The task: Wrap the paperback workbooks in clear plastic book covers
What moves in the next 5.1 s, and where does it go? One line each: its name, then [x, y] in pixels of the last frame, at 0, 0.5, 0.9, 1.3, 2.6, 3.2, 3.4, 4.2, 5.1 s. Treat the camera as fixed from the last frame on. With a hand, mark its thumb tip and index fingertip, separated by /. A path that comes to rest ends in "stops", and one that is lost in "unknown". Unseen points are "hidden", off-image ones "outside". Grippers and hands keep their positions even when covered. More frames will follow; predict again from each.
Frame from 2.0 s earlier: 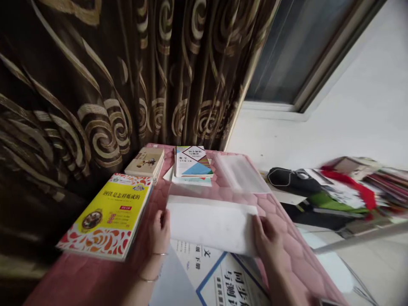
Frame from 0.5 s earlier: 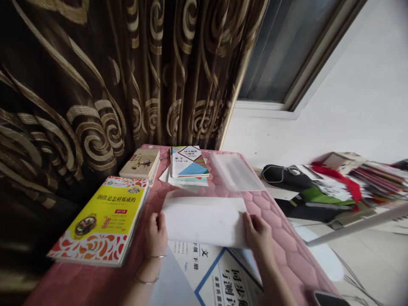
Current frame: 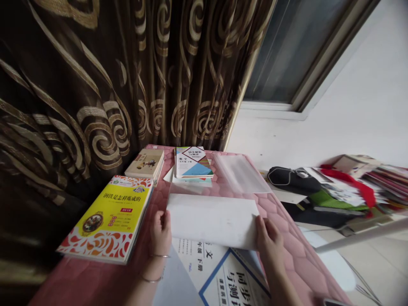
Chinese language paperback workbook: [210, 250] [211, 248] [209, 257] [210, 261] [209, 258] [207, 254] [209, 255] [207, 251] [207, 249]
clear plastic book cover: [212, 210] [213, 209] [206, 215] [209, 220] [211, 218] [210, 214] [211, 214] [210, 211] [210, 209]
right hand: [258, 217]/[256, 229] [261, 218]/[257, 226] [245, 215]/[253, 233] [249, 227]/[250, 240] [253, 233]/[256, 247] [248, 229]/[248, 240] [250, 229]/[248, 238] [252, 226]/[249, 236] [249, 225]/[248, 234]

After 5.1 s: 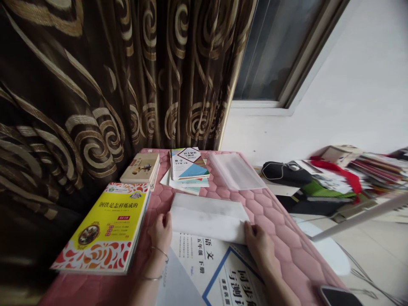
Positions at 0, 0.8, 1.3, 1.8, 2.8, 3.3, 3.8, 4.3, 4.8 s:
Chinese language paperback workbook: [208, 251] [208, 252] [209, 247] [204, 242] [204, 244] [205, 242] [205, 242] [204, 242] [203, 245]
clear plastic book cover: [208, 210] [207, 211] [212, 201] [200, 202] [200, 203] [202, 202] [201, 203] [201, 203] [200, 206]
left hand: [167, 215]/[169, 223] [168, 217]/[167, 226] [168, 217]/[168, 222] [168, 214]/[168, 217] [166, 211]/[166, 216] [172, 227]/[168, 210] [170, 220]/[167, 212] [168, 218]/[166, 211] [167, 222]/[166, 216]
right hand: [246, 222]/[246, 231] [244, 224]/[245, 235] [251, 223]/[252, 232] [233, 206]/[234, 214] stops

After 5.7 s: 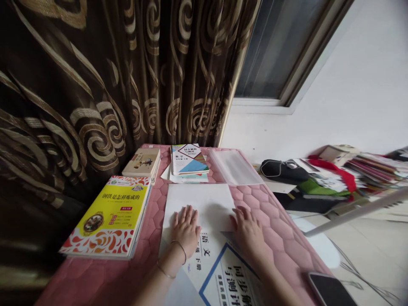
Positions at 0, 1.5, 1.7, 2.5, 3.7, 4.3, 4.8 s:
left hand: [197, 226]/[197, 210] [190, 207]/[190, 194] [189, 200]/[191, 189] unknown
right hand: [231, 217]/[229, 212] [190, 207]/[191, 195] [189, 198]/[189, 188] [211, 195]/[217, 187] [210, 196]/[212, 188] [212, 196]/[216, 190] [169, 190]/[177, 189]

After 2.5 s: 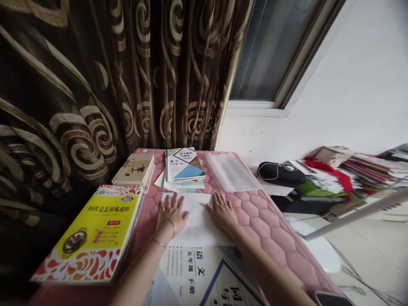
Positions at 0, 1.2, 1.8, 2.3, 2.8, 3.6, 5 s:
right hand: [208, 203]/[214, 194] [207, 204]/[209, 195] [208, 205]/[213, 197] [164, 199]/[172, 197] [162, 204]/[169, 201] [185, 218]/[184, 208] [224, 197]/[229, 201]

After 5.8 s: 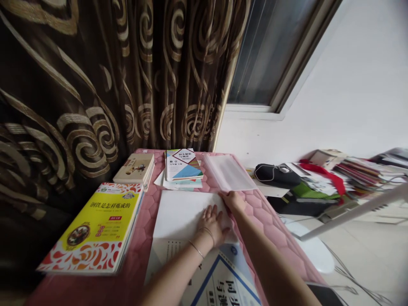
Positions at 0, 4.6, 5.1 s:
Chinese language paperback workbook: [193, 243] [207, 261] [203, 260]
clear plastic book cover: [191, 217] [207, 261] [203, 260]
left hand: [231, 229]/[222, 211] [173, 227]/[176, 219] [173, 227]/[173, 221]
right hand: [220, 193]/[226, 198] [226, 239]/[220, 227] unknown

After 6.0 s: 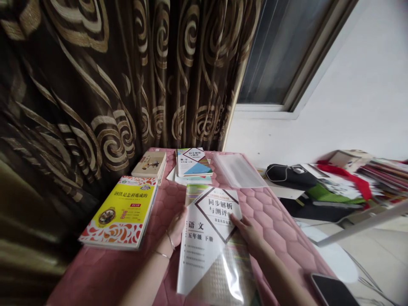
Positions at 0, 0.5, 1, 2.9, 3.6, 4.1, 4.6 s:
Chinese language paperback workbook: [212, 241] [214, 242] [212, 240] [209, 226] [212, 236] stops
clear plastic book cover: [212, 241] [214, 242] [212, 240] [209, 226] [214, 236] stops
left hand: [189, 205]/[196, 212] [230, 239]/[222, 217] [191, 219]/[188, 205] [178, 191]/[183, 195] [209, 218]/[210, 206] [210, 222]/[208, 206] [200, 222]/[198, 206]

